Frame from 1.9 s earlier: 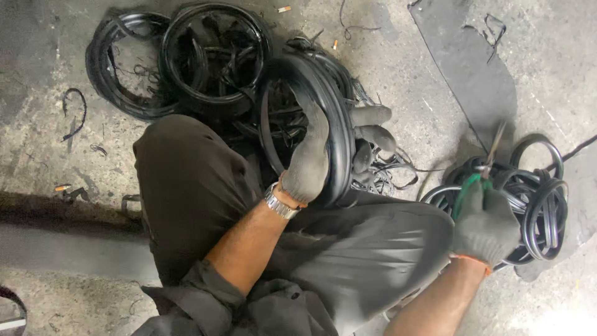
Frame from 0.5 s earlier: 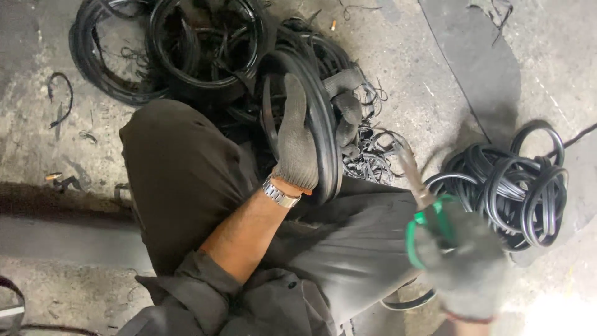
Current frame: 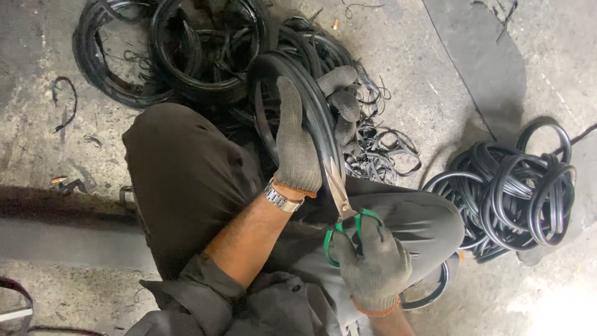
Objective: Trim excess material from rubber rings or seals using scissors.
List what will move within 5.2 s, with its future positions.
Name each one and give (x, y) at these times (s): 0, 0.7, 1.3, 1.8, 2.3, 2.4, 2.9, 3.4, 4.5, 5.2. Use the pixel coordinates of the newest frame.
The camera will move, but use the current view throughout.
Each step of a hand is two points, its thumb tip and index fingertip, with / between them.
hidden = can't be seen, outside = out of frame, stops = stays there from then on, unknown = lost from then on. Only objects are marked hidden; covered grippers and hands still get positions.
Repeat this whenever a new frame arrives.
green-handled scissors: (346, 212) (348, 210) (347, 206) (365, 207) (344, 212) (338, 212) (338, 209) (357, 179) (328, 218) (369, 178)
large black rubber seal ring: (298, 126) (293, 123) (295, 127) (300, 129) (309, 121) (313, 119) (319, 119) (326, 112) (320, 118) (335, 123)
left hand: (285, 84)/(347, 79) (286, 88)/(342, 84) (282, 88)/(345, 84) (276, 83)/(350, 82) (314, 102)/(316, 76) (307, 81)/(327, 100) (321, 117)/(327, 86) (338, 106)/(349, 115) (324, 94)/(331, 97) (354, 120)/(351, 118)
right hand: (337, 231)/(362, 213) (339, 229)/(363, 213) (335, 226)/(366, 210) (361, 229)/(372, 211) (341, 235)/(354, 216) (333, 238)/(347, 220) (330, 231)/(349, 214) (353, 197)/(361, 184) (323, 237)/(336, 218) (363, 192)/(368, 183)

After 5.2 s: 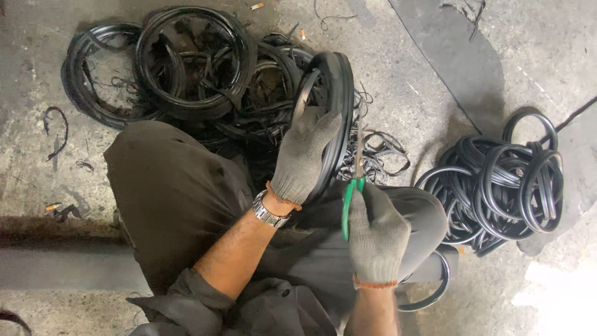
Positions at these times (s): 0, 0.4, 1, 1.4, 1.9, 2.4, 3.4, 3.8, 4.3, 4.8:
green-handled scissors: (358, 177) (331, 211) (335, 191) (335, 201) (324, 197) (359, 167) (340, 190) (335, 208) (327, 205) (336, 184)
large black rubber seal ring: (321, 126) (309, 131) (314, 118) (316, 114) (307, 120) (324, 128) (319, 126) (312, 120) (307, 124) (311, 120)
left hand: (337, 122)/(337, 120) (318, 114)/(325, 112) (325, 115)/(329, 109) (318, 111)/(324, 108) (312, 120)/(314, 107) (326, 120)/(329, 102) (331, 115)/(334, 111) (316, 106)/(317, 111) (318, 105)/(322, 114) (327, 112)/(334, 115)
right hand: (353, 192)/(358, 183) (330, 229)/(339, 213) (332, 211)/(339, 197) (333, 222)/(341, 205) (322, 217)/(334, 203) (357, 181)/(362, 175) (337, 208)/(344, 195) (334, 227)/(338, 213) (324, 224)/(334, 208) (332, 201)/(340, 187)

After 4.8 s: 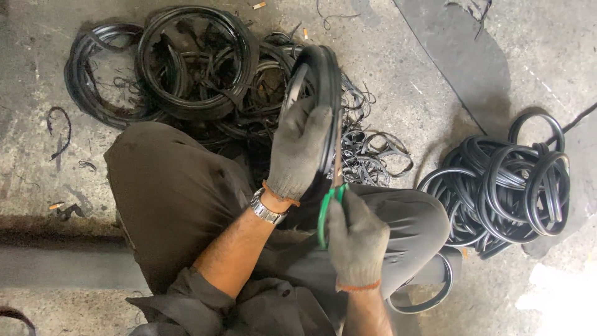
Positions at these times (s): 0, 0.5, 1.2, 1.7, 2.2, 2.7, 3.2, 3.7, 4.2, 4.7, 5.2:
green-handled scissors: (338, 183) (338, 203) (342, 182) (328, 212) (327, 193) (365, 159) (329, 206) (330, 190) (347, 194) (319, 209) (351, 181)
large black rubber seal ring: (312, 119) (311, 124) (319, 123) (308, 129) (313, 121) (331, 129) (308, 128) (319, 126) (323, 141) (304, 123) (323, 132)
left hand: (328, 111)/(335, 114) (318, 105)/(324, 110) (330, 116)/(330, 112) (320, 109)/(324, 116) (317, 107)/(326, 102) (342, 133)/(339, 125) (324, 112)/(325, 114) (323, 111)/(328, 117) (334, 126)/(332, 118) (311, 104)/(317, 108) (334, 124)/(336, 118)
right hand: (334, 200)/(342, 187) (338, 226)/(341, 209) (339, 199)/(347, 187) (325, 229)/(333, 215) (324, 211)/(333, 199) (363, 172)/(361, 170) (328, 223)/(337, 209) (327, 207)/(336, 194) (346, 211)/(344, 199) (318, 229)/(328, 213) (346, 195)/(354, 187)

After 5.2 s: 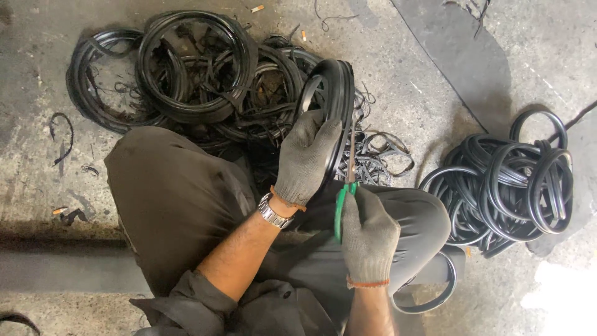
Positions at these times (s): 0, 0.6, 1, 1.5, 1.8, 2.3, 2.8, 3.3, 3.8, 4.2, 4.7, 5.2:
green-handled scissors: (351, 181) (326, 216) (334, 195) (345, 197) (325, 211) (330, 192) (357, 163) (359, 191) (327, 207) (335, 190) (340, 178) (393, 149)
large black rubber seal ring: (323, 133) (305, 135) (318, 131) (319, 130) (307, 127) (315, 123) (326, 123) (318, 146) (308, 124) (318, 123) (316, 115) (341, 125)
left hand: (334, 124)/(335, 119) (319, 108)/(323, 117) (328, 116)/(332, 118) (329, 114)/(330, 117) (323, 106)/(325, 105) (326, 111)/(326, 104) (341, 129)/(342, 119) (331, 124)/(328, 116) (324, 110)/(324, 118) (329, 115)/(331, 110) (325, 119)/(325, 105) (343, 156)/(348, 144)
right hand: (347, 195)/(354, 187) (326, 236)/(334, 220) (332, 213)/(340, 201) (344, 219)/(346, 205) (325, 232)/(332, 217) (327, 209)/(335, 198) (358, 177)/(360, 173) (355, 207)/(357, 198) (325, 227)/(335, 213) (330, 209)/(338, 198) (338, 195)/(342, 188) (390, 162)/(376, 160)

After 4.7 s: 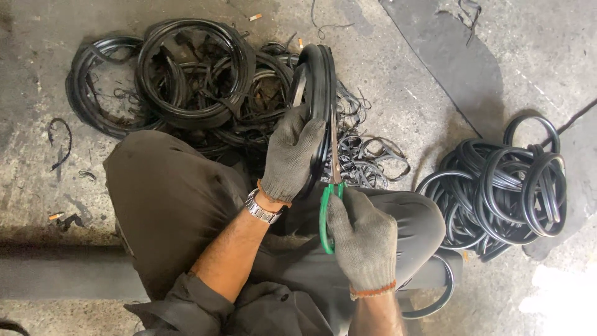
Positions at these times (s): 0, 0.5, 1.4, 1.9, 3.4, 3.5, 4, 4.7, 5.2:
green-handled scissors: (336, 181) (387, 151) (313, 213) (346, 181) (329, 207) (321, 217) (321, 201) (407, 166) (339, 146)
large black rubber seal ring: (312, 119) (336, 130) (300, 129) (319, 136) (315, 142) (313, 141) (305, 133) (326, 155) (323, 99)
left hand: (321, 124)/(320, 110) (339, 160)/(343, 148) (307, 111)/(314, 113) (329, 134)/(330, 127) (323, 120)/(325, 121) (321, 119)/(324, 123) (311, 115)/(317, 115) (279, 126)/(321, 132) (252, 40)/(318, 60)
right hand: (333, 198)/(338, 191) (385, 165)/(370, 164) (310, 232)/(321, 215) (343, 194)/(346, 188) (328, 228)/(332, 213) (319, 236)/(326, 220) (314, 218)/(325, 206) (377, 157)/(391, 168) (336, 152)/(341, 139)

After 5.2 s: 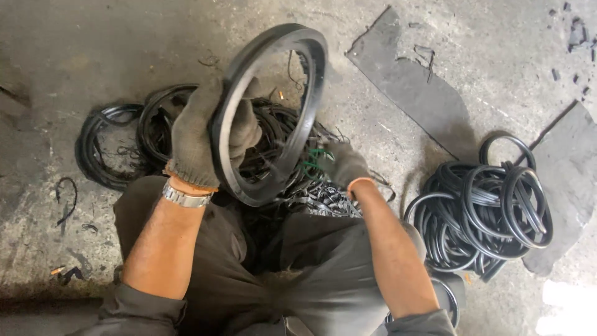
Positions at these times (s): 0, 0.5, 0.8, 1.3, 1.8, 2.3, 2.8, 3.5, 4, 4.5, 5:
green-handled scissors: (310, 161) (284, 147) stops
large black rubber seal ring: (270, 116) (307, 128) (373, 108) (396, 106) (426, 99) (418, 96) (384, 99) (336, 100) (348, 110) (336, 146) (308, 106)
left hand: (206, 79)/(261, 88) (234, 90)/(276, 126) (212, 77)/(204, 105) (274, 131)/(264, 100) (267, 157)/(270, 149) (294, 146)/(288, 147) (271, 99)/(282, 95) (282, 108)/(280, 102) (287, 102)/(301, 123) (254, 99)/(282, 130) (215, 63)/(245, 96)
right hand: (322, 173)/(327, 161) (364, 106)/(346, 124) (448, 107)/(425, 122) (476, 115)/(447, 127) (510, 126)/(474, 136) (510, 120)/(474, 127) (474, 116)/(444, 126) (390, 117)/(409, 111) (390, 113)/(374, 113) (425, 139)/(412, 180) (402, 95)/(380, 111)

